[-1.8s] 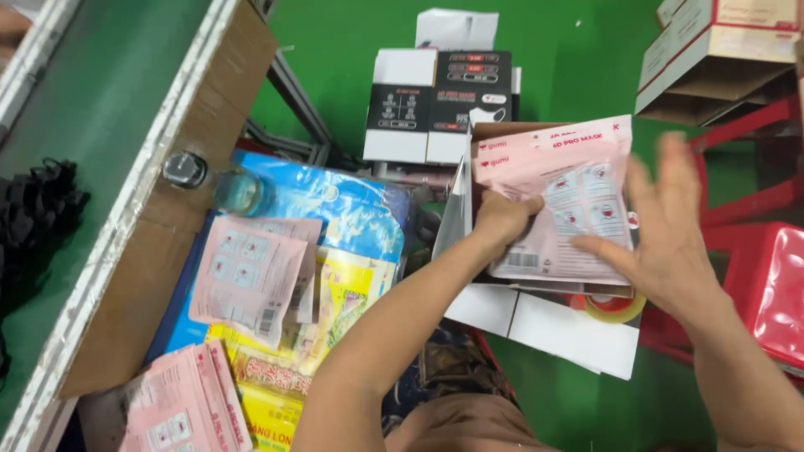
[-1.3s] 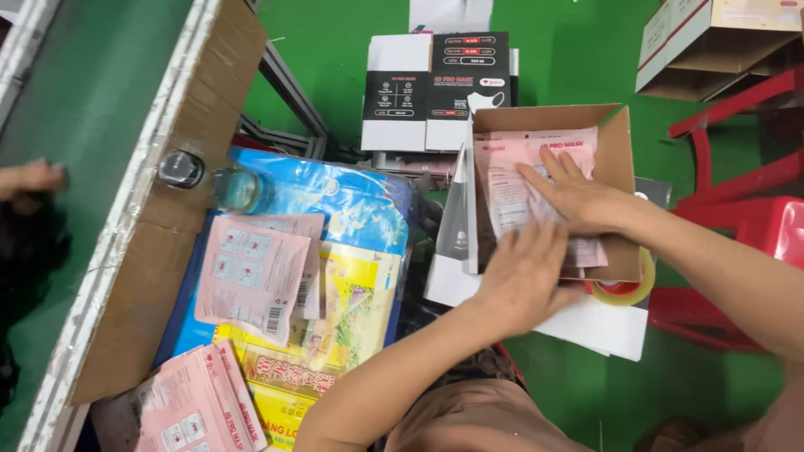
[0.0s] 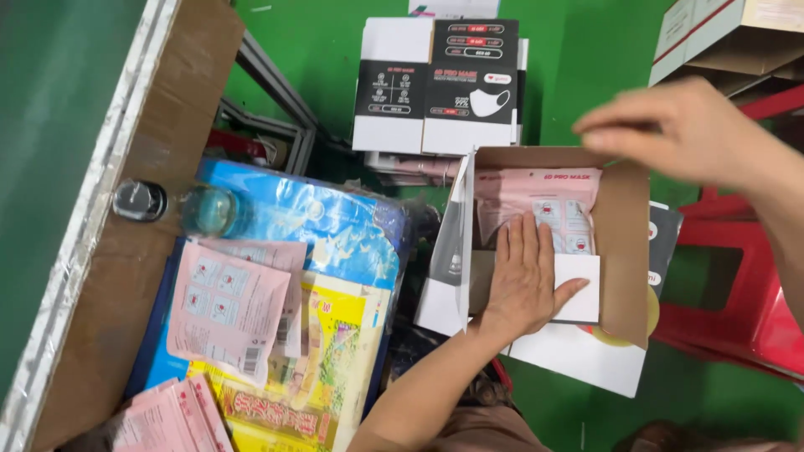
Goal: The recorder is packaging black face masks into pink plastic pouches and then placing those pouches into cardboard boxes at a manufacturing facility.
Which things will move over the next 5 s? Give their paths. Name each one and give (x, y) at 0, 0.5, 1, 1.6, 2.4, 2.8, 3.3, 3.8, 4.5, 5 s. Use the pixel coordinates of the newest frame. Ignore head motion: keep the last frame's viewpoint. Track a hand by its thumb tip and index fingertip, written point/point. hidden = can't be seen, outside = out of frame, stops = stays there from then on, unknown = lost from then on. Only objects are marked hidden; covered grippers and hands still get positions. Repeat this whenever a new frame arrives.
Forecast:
black and white cardboard mask box: (553, 241) (537, 237) (531, 235) (525, 236) (555, 255) (568, 286) (559, 277) (559, 277) (568, 265) (571, 263)
orange tape dispenser: (634, 320) (634, 320) (634, 320) (619, 272) (765, 282) (611, 294) (612, 286) (648, 327) (632, 309) (647, 356)
left hand: (583, 284)/(539, 227) (560, 263)/(531, 213) (528, 306)/(535, 272) (547, 191)/(516, 149) (537, 204)/(493, 199) (536, 230)/(506, 228) (539, 218)/(547, 234) (485, 169)/(486, 176) (545, 222)/(500, 209) (536, 227)/(489, 221)
right hand: (588, 163)/(579, 154) (551, 215)/(531, 197) (539, 210)/(542, 173) (610, 245)/(641, 228) (730, 325)/(749, 299) (647, 333)/(639, 308) (655, 332)/(646, 300) (688, 351)/(685, 309) (670, 337)/(678, 298) (643, 402)/(629, 353)

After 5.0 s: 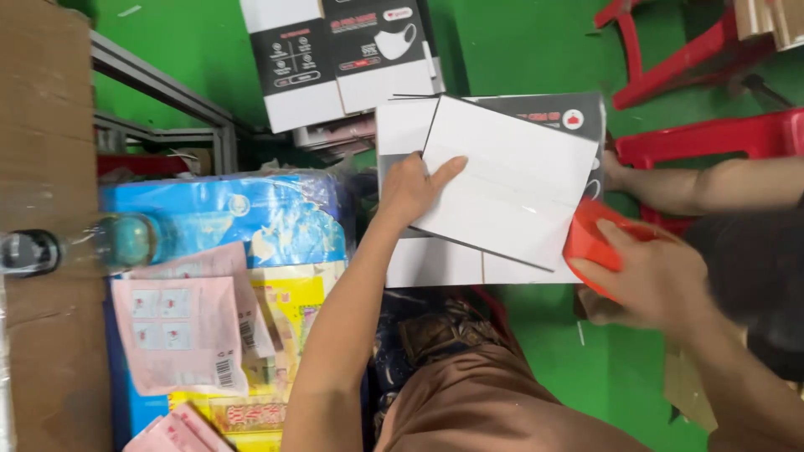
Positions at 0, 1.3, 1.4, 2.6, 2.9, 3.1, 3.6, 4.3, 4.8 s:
orange tape dispenser: (605, 249) (671, 160) (618, 163) (542, 261) (542, 261) (542, 261) (542, 217) (518, 166) (523, 165)
black and white cardboard mask box: (465, 261) (505, 72) (470, 51) (444, 236) (425, 214) (400, 195) (421, 161) (447, 196) (445, 185)
left hand: (465, 161)/(425, 172) (432, 107)/(391, 93) (415, 139)/(391, 133) (372, 286)/(366, 205) (431, 267)/(394, 208) (394, 215)/(387, 190) (398, 103)/(351, 80) (416, 122)/(377, 125) (417, 102)/(436, 130)
right hand: (611, 289)/(587, 250) (617, 203)/(683, 163) (581, 210)/(634, 165) (541, 206)/(518, 148) (524, 199)/(506, 140) (436, 227)/(424, 174) (536, 224)/(559, 200) (597, 184)/(573, 173) (583, 197)/(568, 167)

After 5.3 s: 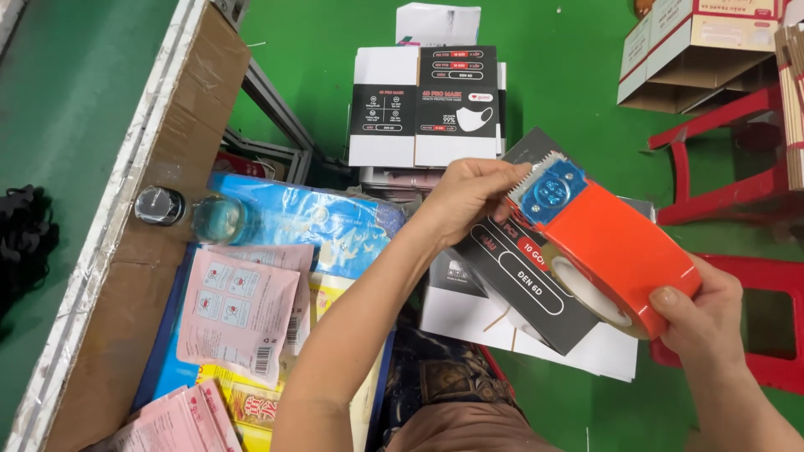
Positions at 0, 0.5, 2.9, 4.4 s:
black and white cardboard mask box: (538, 251) (541, 243) (506, 292) (506, 292)
bunch of black face masks: (25, 245) (25, 245) outside (398, 447)
left hand: (521, 164)/(527, 190) (480, 153)/(476, 163) outside outside
right hand: (661, 292)/(649, 258) (635, 252)/(638, 210) (320, 347)/(282, 225) outside/(385, 406)

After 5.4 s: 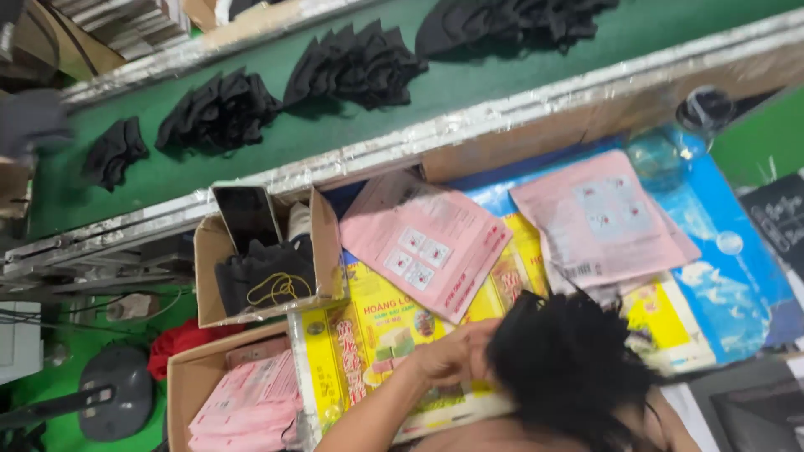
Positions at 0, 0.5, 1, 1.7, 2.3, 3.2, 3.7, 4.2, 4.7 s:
bunch of black face masks: (568, 364) (540, 371) (551, 349) (538, 419) (545, 347) (546, 320) hidden hidden hidden
pink plastic pouch: (423, 245) (423, 245) (423, 245) (423, 245) (429, 254) (441, 286) (529, 394) (578, 440) (569, 421)
left hand: (474, 362)/(526, 328) (505, 372)/(504, 309) (526, 376)/(528, 340) (512, 403)/(533, 380) (458, 296)/(457, 290) (484, 339)/(474, 331) outside/(570, 409) (582, 439)/(577, 423) (538, 374)/(533, 367)

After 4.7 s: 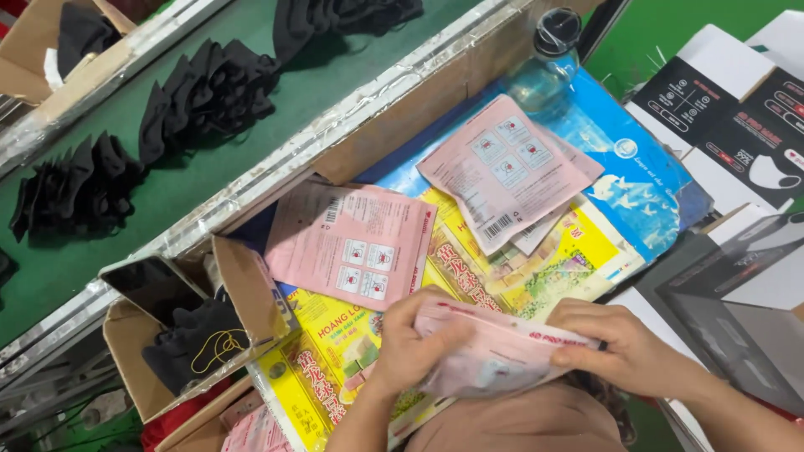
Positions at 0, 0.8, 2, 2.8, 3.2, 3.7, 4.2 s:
pink plastic pouch: (500, 352) (485, 158) (491, 179) stops
bunch of black face masks: (345, 18) (345, 18) (417, 91) (512, 333) (492, 346) (466, 299) (451, 344)
left hand: (462, 321)/(455, 316) (472, 175)/(458, 169) (403, 144)/(415, 86) (460, 384)/(473, 305) (479, 348)/(469, 314) (462, 345)/(451, 283) (452, 348)/(445, 316)
right hand: (548, 357)/(548, 341) (509, 157)/(526, 116) (456, 145)/(421, 62) (532, 360)/(523, 304) (508, 335)/(501, 295) (503, 324)/(497, 283) (471, 326)/(448, 282)

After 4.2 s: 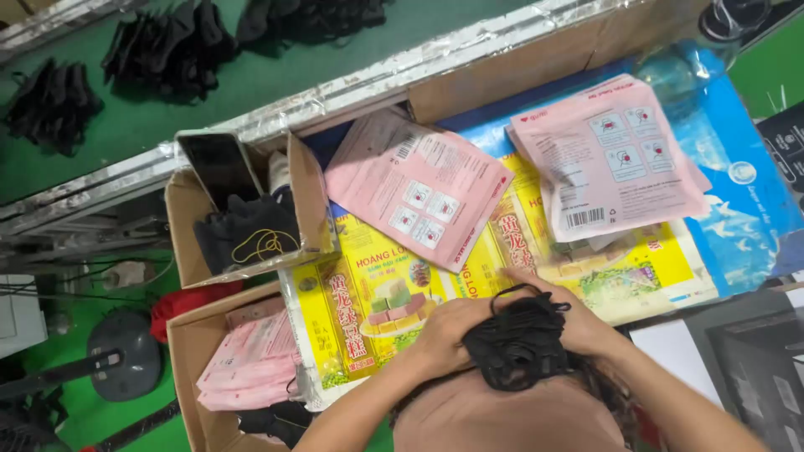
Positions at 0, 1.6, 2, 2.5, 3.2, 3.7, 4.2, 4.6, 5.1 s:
bunch of black face masks: (518, 339) hidden (475, 235) (525, 268) hidden hidden hidden hidden hidden
pink plastic pouch: (418, 188) (393, 222) (369, 223) (407, 258) (526, 406) (548, 417) (551, 393) (600, 398) (587, 408)
left hand: (495, 342)/(501, 308) (441, 258)/(436, 238) (438, 272)/(428, 261) (457, 306)/(448, 299) (523, 399)/(512, 340) (548, 396)/(541, 373) (553, 374)/(553, 359) (599, 388)/(591, 376) (562, 386)/(572, 376)

